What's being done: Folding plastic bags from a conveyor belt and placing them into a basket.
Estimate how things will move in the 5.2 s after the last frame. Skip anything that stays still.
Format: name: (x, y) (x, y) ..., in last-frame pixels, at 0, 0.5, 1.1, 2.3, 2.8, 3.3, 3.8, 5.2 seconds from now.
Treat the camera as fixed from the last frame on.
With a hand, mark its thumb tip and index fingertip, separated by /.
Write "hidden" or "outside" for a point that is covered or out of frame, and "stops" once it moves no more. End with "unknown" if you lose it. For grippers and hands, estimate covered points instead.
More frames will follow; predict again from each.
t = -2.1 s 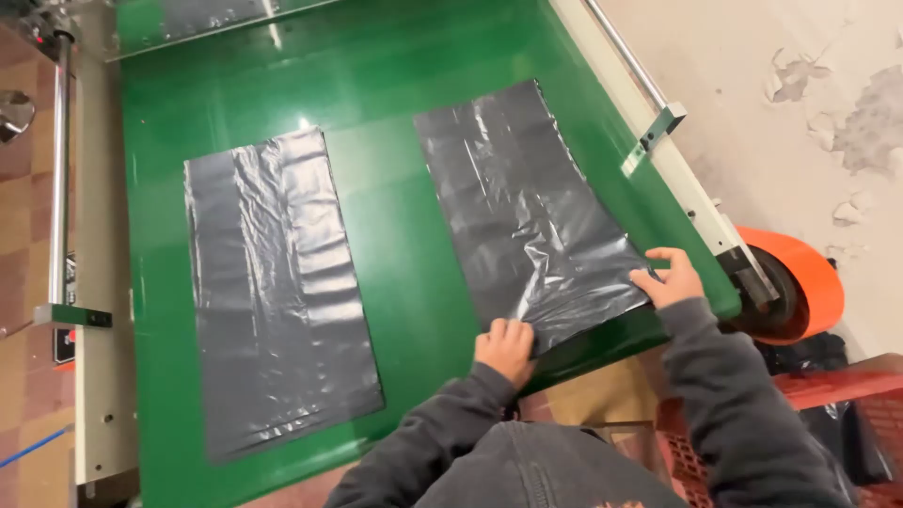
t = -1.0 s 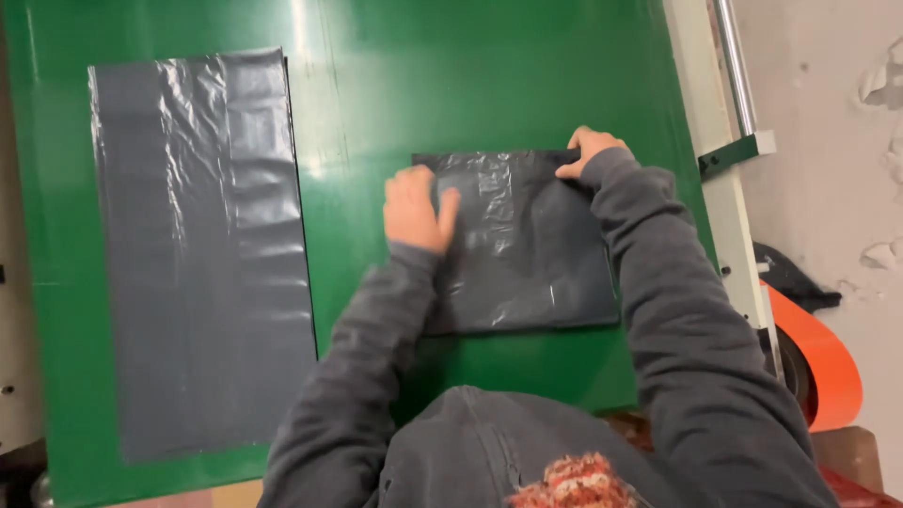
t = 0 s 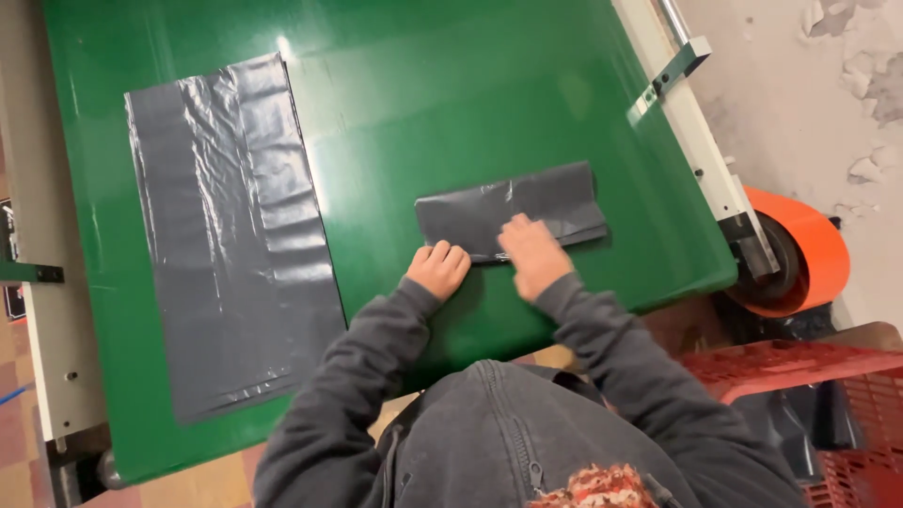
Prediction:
dark gray plastic bag: (511, 212) (519, 241) (423, 281) (423, 281) (423, 281) (423, 281) (423, 281) (521, 303)
dark gray plastic bag: (233, 237) (233, 237) (233, 237) (257, 272) (254, 262) (225, 296) (256, 306) (508, 269)
left hand: (459, 266)/(461, 253) (477, 214)/(482, 232) (280, 348)/(223, 320) (133, 234)/(122, 224) (206, 256)/(192, 239) (64, 304)/(137, 273) (242, 387)/(243, 376) (493, 255)/(478, 240)
right hand: (519, 268)/(502, 236) (553, 256)/(546, 253) (365, 317)/(355, 298) (331, 206)/(335, 195) (299, 190)/(302, 158) (298, 299)/(278, 295) (261, 384)/(231, 371) (523, 275)/(553, 226)

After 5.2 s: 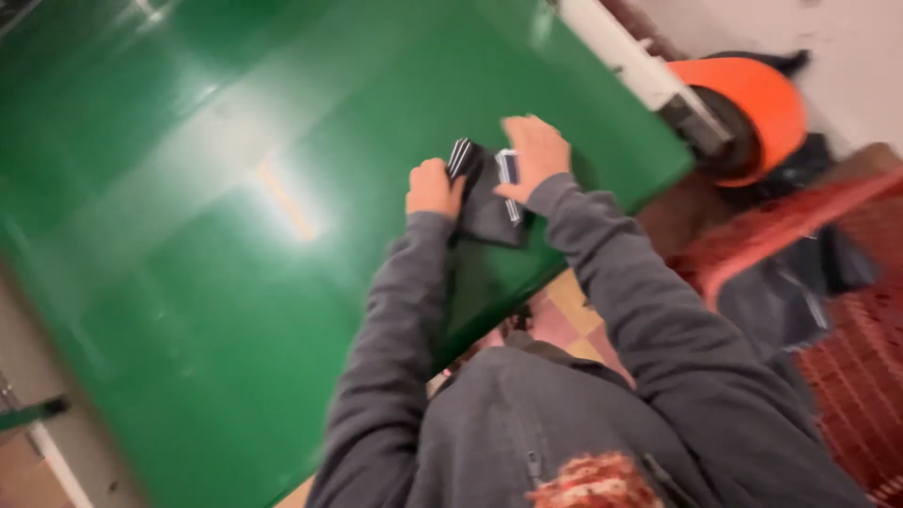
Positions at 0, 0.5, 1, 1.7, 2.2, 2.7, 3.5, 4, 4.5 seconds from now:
dark gray plastic bag: (491, 209) outside (728, 364) hidden hidden hidden hidden hidden hidden
dark gray plastic bag: (483, 186) outside (718, 364) hidden hidden hidden hidden hidden hidden
dark gray plastic bag: hidden hidden hidden (459, 136) (464, 141) (437, 163) (451, 170) (461, 174) (467, 171)
left hand: (463, 178)/(443, 169) (577, 245)/(576, 215) (548, 268)/(551, 244) (527, 282)/(500, 244) (528, 294)/(507, 251) (446, 276)/(446, 267) (411, 176)/(393, 164) (373, 219)/(418, 194) (460, 254)/(454, 251)
right hand: (498, 186)/(507, 120) outside (731, 376)/(737, 367) (600, 167)/(620, 139) (597, 179)/(625, 156) (617, 106)/(587, 145) (450, 106)/(443, 75) (534, 145)/(522, 143) (506, 215)/(478, 194)

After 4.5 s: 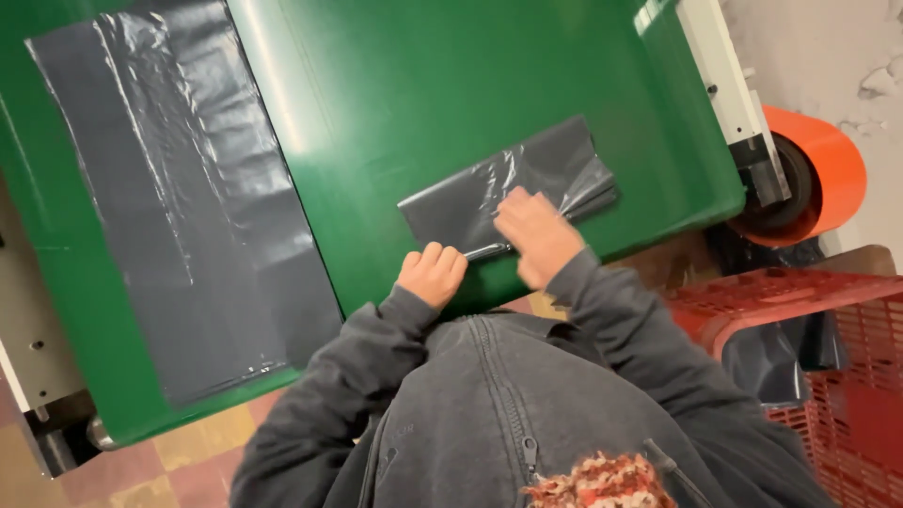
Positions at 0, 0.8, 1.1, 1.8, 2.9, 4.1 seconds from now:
dark gray plastic bag: (508, 190) (554, 217) (547, 217) (502, 271) stops
dark gray plastic bag: (186, 205) (186, 205) (186, 205) (170, 237) (267, 200) (238, 269)
left hand: (463, 271)/(458, 265) (515, 207)/(501, 203) (483, 222)/(476, 209) (313, 373)/(273, 334) (135, 152)/(121, 149) (209, 329)/(190, 311)
right hand: (527, 248)/(507, 218) (578, 228)/(585, 224) (498, 230)/(493, 196) (336, 338)/(312, 293) (306, 123)/(310, 96) (294, 299)/(258, 276)

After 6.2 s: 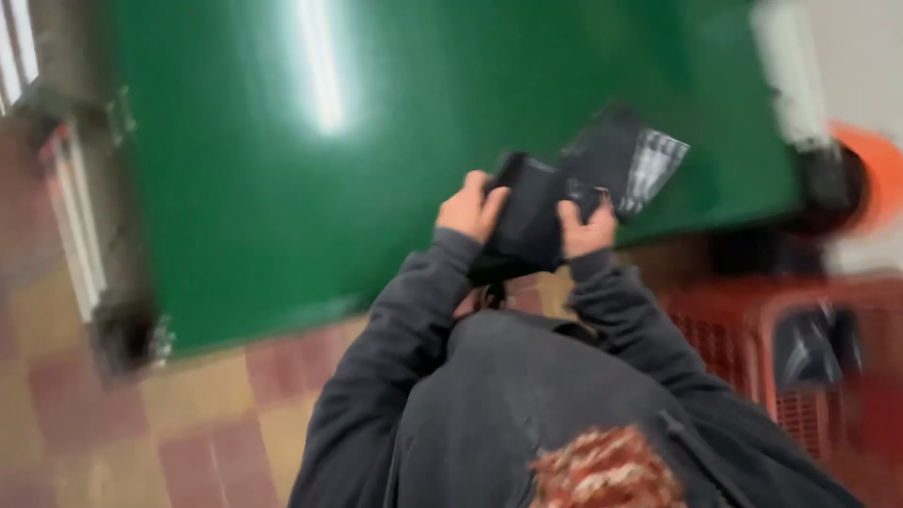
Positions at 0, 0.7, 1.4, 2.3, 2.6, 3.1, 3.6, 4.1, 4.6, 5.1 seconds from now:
dark gray plastic bag: (624, 159) (633, 202) (765, 489) hidden hidden hidden hidden hidden hidden hidden
dark gray plastic bag: (531, 209) (637, 180) (774, 488) hidden hidden hidden hidden hidden hidden hidden
dark gray plastic bag: hidden hidden hidden (593, 112) (613, 128) (581, 127) (584, 115) (615, 129) (624, 101) (640, 130)
left hand: (503, 187)/(489, 185) (607, 175)/(594, 158) (550, 280)/(554, 272) (558, 276)/(566, 244) (547, 264)/(553, 251) (508, 91)/(499, 88) (507, 34)/(492, 33) (489, 74)/(546, 83) (562, 179)/(560, 134) (594, 103)/(593, 133)
right hand: (563, 202)/(577, 188) (649, 177)/(717, 124) outside/(813, 506) (676, 219)/(735, 213) (726, 214)/(739, 191) (729, 56)/(679, 73) (641, 35)/outside (701, 71)/(710, 59) (662, 141)/(658, 116) (632, 179)/(627, 173)

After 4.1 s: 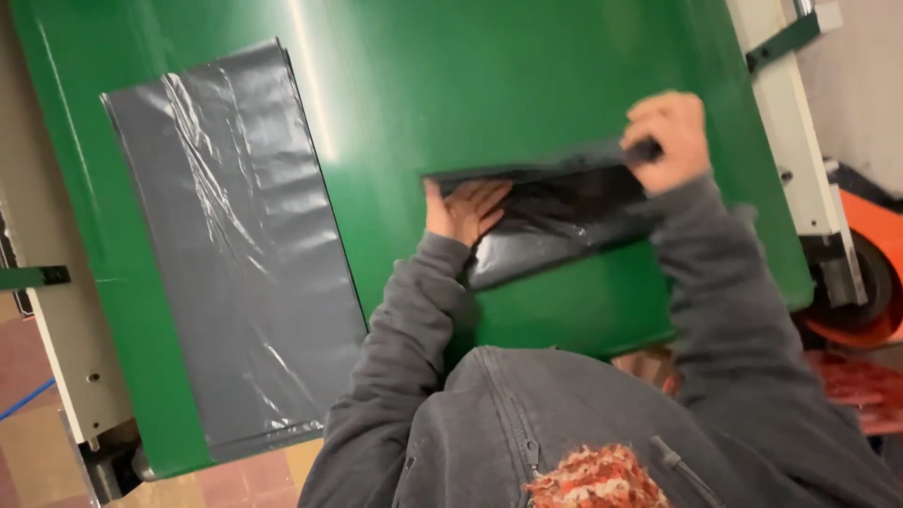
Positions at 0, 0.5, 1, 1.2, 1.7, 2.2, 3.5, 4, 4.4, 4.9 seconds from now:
dark gray plastic bag: (553, 209) (549, 189) (586, 198) (598, 203) (584, 232) stops
dark gray plastic bag: (237, 251) (237, 251) (237, 251) (237, 251) (237, 251) (241, 272) (359, 228) (332, 238) (322, 231) (305, 271)
left hand: (426, 176)/(485, 170) (506, 267)/(493, 229) (533, 182)/(541, 205) (552, 197)/(536, 191) (381, 366)/(340, 318) (326, 380)/(315, 360) (318, 218)/(318, 212) (213, 287)/(255, 260) (293, 334)/(283, 317) (271, 339)/(268, 325)
right hand: (623, 147)/(624, 139) (602, 213)/(591, 192) (592, 240)/(589, 232) (623, 221)/(608, 213) (473, 300)/(460, 275) (344, 378)/(314, 345) (395, 161)/(396, 140) (407, 282)/(392, 274) (352, 227)/(345, 195) (332, 228)/(322, 218)

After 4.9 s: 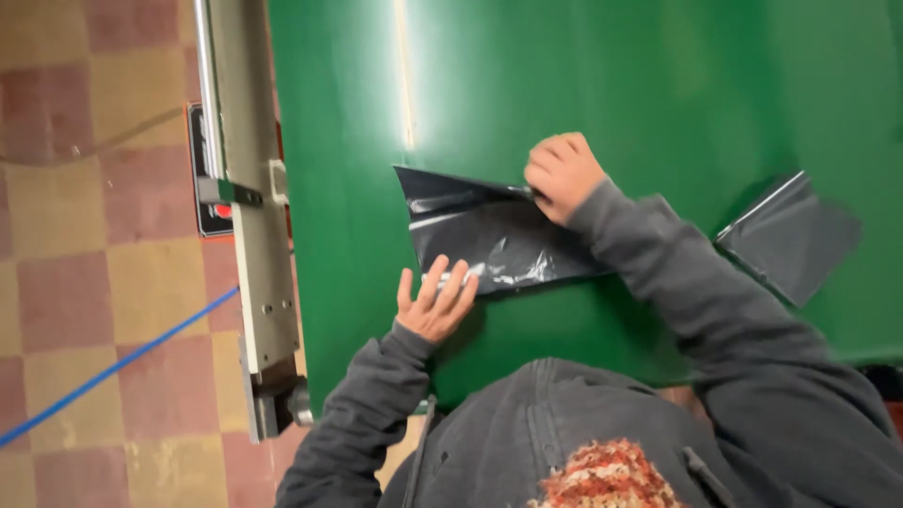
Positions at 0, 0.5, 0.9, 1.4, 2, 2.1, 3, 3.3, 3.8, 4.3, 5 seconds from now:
dark gray plastic bag: (790, 237) (790, 237) (790, 237) (790, 237) (784, 232) (787, 226) outside outside hidden hidden hidden
dark gray plastic bag: (497, 233) (515, 242) (567, 252) (715, 231) (757, 214) (758, 214) outside outside hidden hidden hidden
dark gray plastic bag: hidden hidden hidden hidden hidden hidden hidden hidden (857, 196) (849, 201) (849, 243)
left hand: (464, 294)/(469, 278) (472, 304)/(470, 295) (519, 228)/(529, 240) (700, 229)/(694, 218) (758, 187)/(733, 185) (757, 188)/(734, 183) outside outside (821, 393)/(840, 360) (761, 369)/(779, 328) (729, 357)/(734, 342)
right hand: (536, 192)/(534, 180) (510, 324)/(493, 289) (588, 301)/(581, 285) (763, 251)/(789, 238) (824, 229)/(876, 209) (822, 254)/(891, 224) outside outside outside outside outside

